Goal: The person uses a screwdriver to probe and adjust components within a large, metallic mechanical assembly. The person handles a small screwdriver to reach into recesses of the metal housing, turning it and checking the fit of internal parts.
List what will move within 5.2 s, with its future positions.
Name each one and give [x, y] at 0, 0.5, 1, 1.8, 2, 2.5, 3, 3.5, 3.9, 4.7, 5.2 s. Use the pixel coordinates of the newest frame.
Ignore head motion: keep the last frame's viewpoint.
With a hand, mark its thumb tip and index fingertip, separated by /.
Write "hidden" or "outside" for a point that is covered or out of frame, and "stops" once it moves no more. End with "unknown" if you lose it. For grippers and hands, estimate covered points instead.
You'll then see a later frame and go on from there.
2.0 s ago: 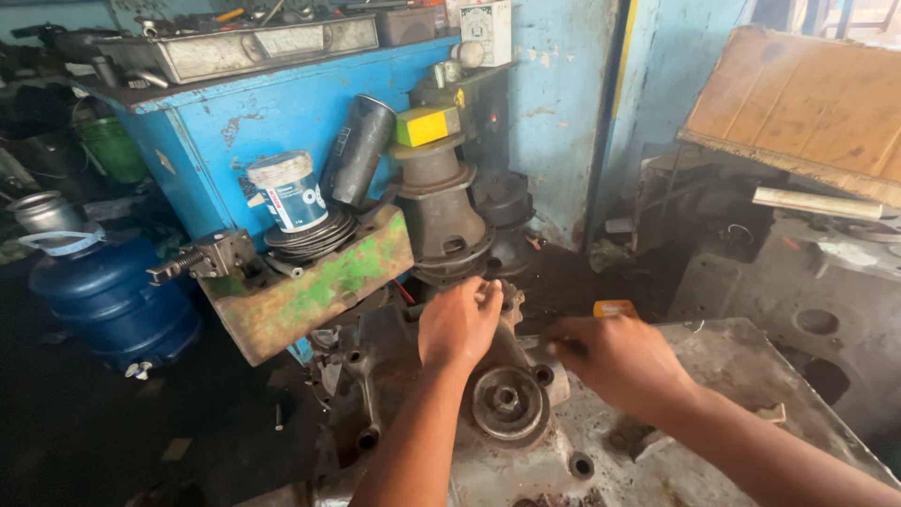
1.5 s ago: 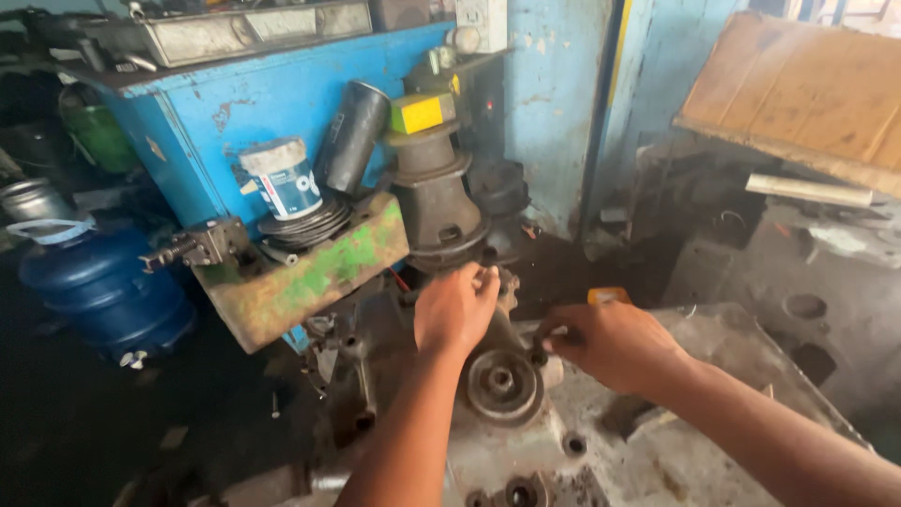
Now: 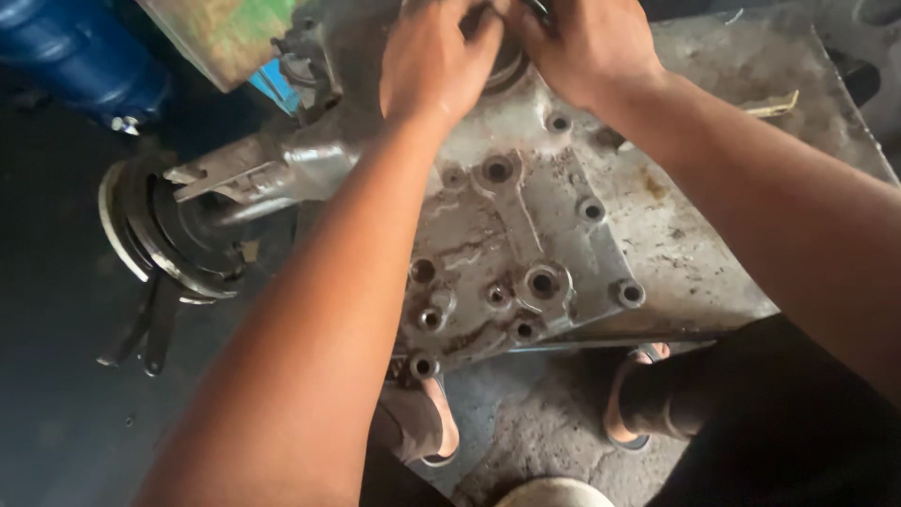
flat blue-grey scraper blade: hidden hidden hidden outside outside [543, 9] [556, 19] hidden hidden [604, 74] hidden
right hand: [514, 14]/outside [541, 43]/[550, 51] [535, 2]/[551, 6] [522, 6]/[547, 9] [520, 6]/outside [529, 31]/[550, 41] [542, 32]/[548, 34] [491, 121]/[484, 102] [474, 197]/[473, 174] [621, 77]/[623, 79] [430, 37]/[410, 7]

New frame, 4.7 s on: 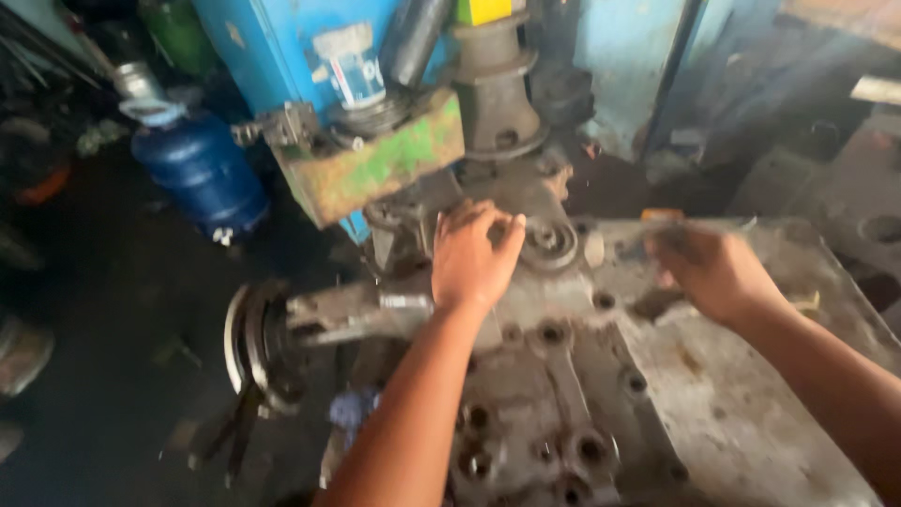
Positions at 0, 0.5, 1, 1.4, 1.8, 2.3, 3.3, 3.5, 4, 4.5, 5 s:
green-handled screwdriver: [187, 352] [187, 352] [187, 352] [187, 352] [187, 352] [187, 352] [144, 300] hidden hidden hidden hidden
left hand: [520, 223]/[508, 226] [496, 252]/[491, 238] [450, 217]/[453, 211] [564, 356]/[525, 338] [482, 212]/[455, 178] [343, 372]/[289, 370] [138, 442]/[161, 429] [131, 442]/[159, 434] [300, 266]/[310, 261] [527, 139]/[509, 142] [522, 161]/[513, 166]
right hand: [652, 257]/[655, 256] [502, 226]/[490, 203] [482, 224]/[461, 180] [611, 373]/[570, 285] [710, 417]/[640, 324] outside/[668, 452] outside outside/[512, 442] [623, 215]/[633, 196] [696, 187]/[712, 187] [687, 230]/[684, 208]

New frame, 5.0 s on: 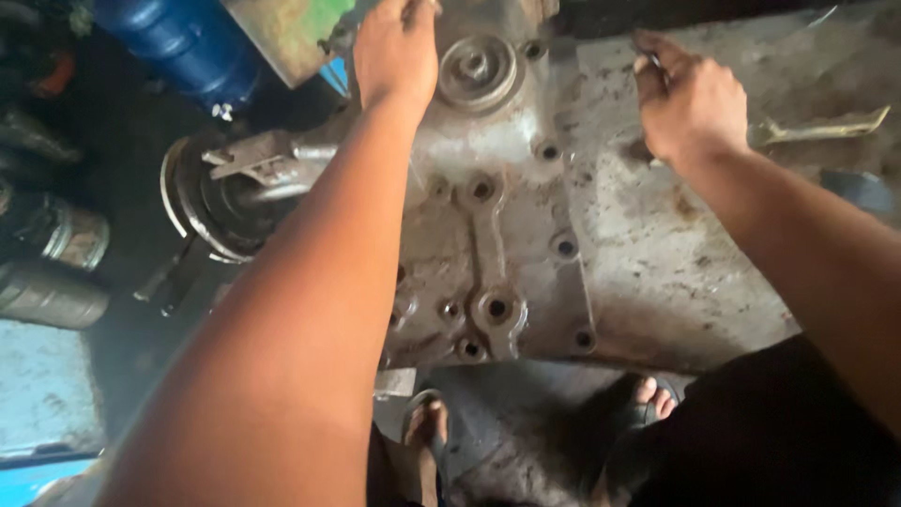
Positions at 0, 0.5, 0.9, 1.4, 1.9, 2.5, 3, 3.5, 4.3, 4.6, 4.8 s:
green-handled screwdriver: hidden [449, 9] [455, 2] [466, 5] [556, 32] [558, 61] [562, 60] [546, 80] [572, 21] [577, 40] [571, 45]
left hand: outside/[422, 1] [421, 42]/[415, 43] [427, 36]/[423, 37] [423, 42]/[419, 41] [460, 81]/[457, 74] [459, 72]/[459, 51] [477, 91]/[480, 85] [484, 43]/[486, 37] [509, 54]/[481, 27] [509, 42]/[497, 23] [507, 43]/[492, 25]
right hand: [639, 61]/[639, 32] [655, 134]/[651, 120] [617, 169]/[620, 166] [591, 196]/[587, 184] outside outside/[553, 10] outside [507, 72]/[546, 75] [535, 9]/[572, 15] [535, 33]/[558, 55] [520, 12]/[538, 17]

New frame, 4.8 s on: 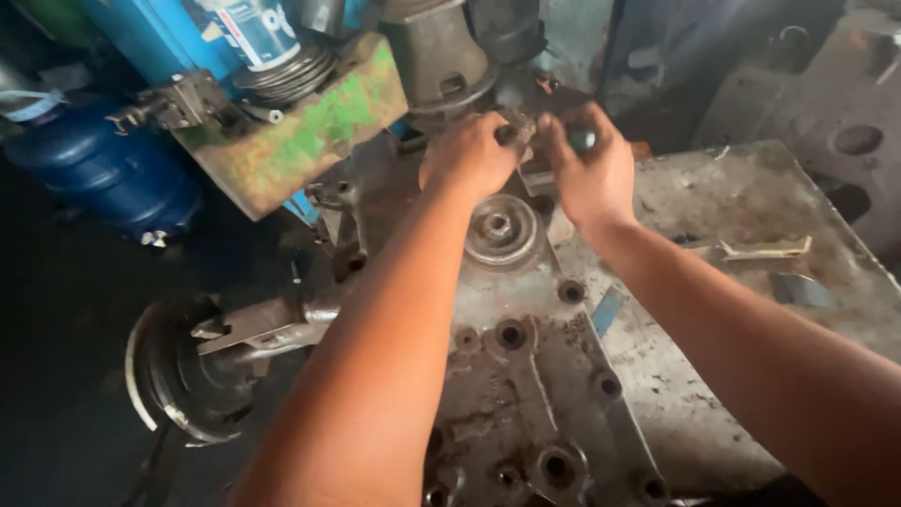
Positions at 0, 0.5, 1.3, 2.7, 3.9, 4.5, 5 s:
green-handled screwdriver: [581, 141] [579, 135] [580, 165] [574, 151] [564, 146] [578, 154] [557, 180]
left hand: [529, 146]/[509, 127] [528, 149]/[510, 142] [515, 141]/[507, 131] [526, 155]/[515, 134] [508, 132]/[497, 139] [516, 137]/[503, 144] [518, 136]/[505, 146]
right hand: [548, 123]/[559, 124] [546, 119]/[562, 124] [554, 140]/[565, 147] [536, 147]/[544, 158] [544, 143]/[552, 168] [564, 143]/[558, 153] [543, 174]/[547, 168]

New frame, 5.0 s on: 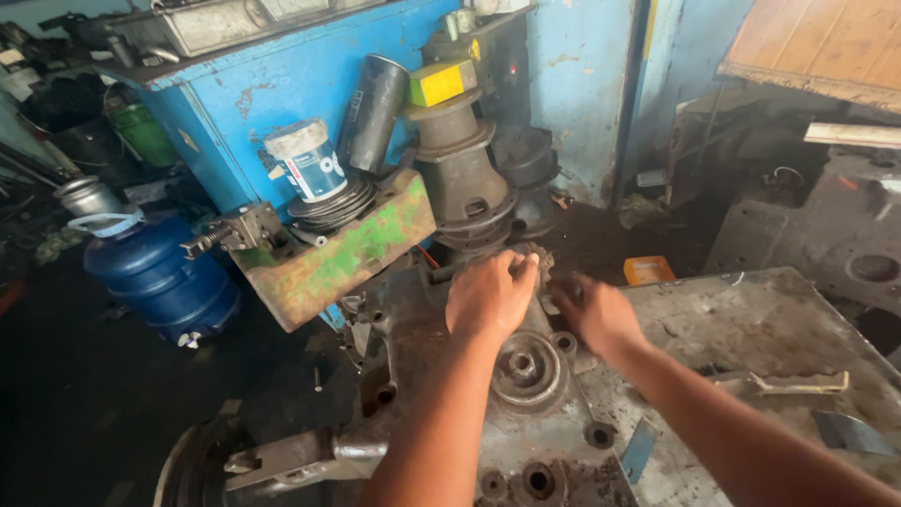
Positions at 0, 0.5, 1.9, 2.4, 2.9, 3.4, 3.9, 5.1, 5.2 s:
green-handled screwdriver: [572, 292] [590, 275] [574, 286] [606, 272] [593, 257] [588, 261] [573, 240] [580, 245] [582, 247]
left hand: [535, 259]/[523, 264] [532, 255]/[522, 262] [527, 252]/[514, 261] [525, 254]/[513, 265] [523, 257]/[514, 264] [516, 255]/[507, 265] stops
right hand: [558, 286]/[561, 279] [581, 255]/[588, 259] [559, 272]/[561, 275] [582, 251]/[592, 254] [573, 242]/[583, 243] [570, 248]/[570, 257] [561, 233]/[566, 250] [575, 233]/[581, 231] [582, 231]/[576, 239]

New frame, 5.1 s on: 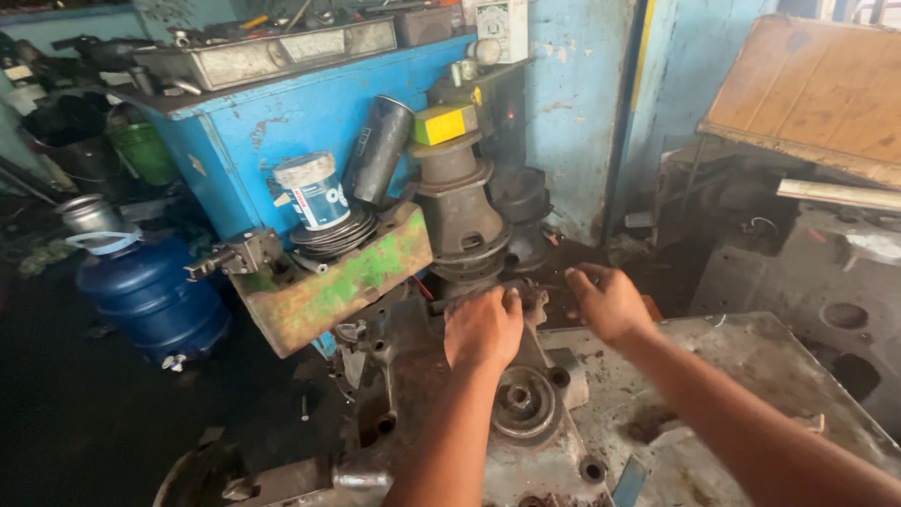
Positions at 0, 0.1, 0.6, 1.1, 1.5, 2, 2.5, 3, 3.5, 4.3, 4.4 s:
green-handled screwdriver: [574, 284] [577, 287] [561, 307] [575, 295] [559, 310] [559, 287] [569, 298] [573, 326] [568, 335] [572, 323] [575, 319]
left hand: [516, 292]/[504, 302] [515, 293]/[504, 303] [531, 303]/[514, 302] [536, 306]/[518, 300] [534, 302]/[518, 298] [532, 302]/[514, 302] [528, 301]/[517, 300] stops
right hand: [571, 273]/[576, 272] [577, 272]/[571, 279] [561, 307]/[558, 302] [576, 284]/[563, 288] [563, 315]/[552, 303] [562, 279]/[546, 283] [581, 290]/[560, 295] [578, 338]/[570, 320] [576, 342]/[571, 322] [582, 325]/[579, 314] [591, 326]/[583, 316]

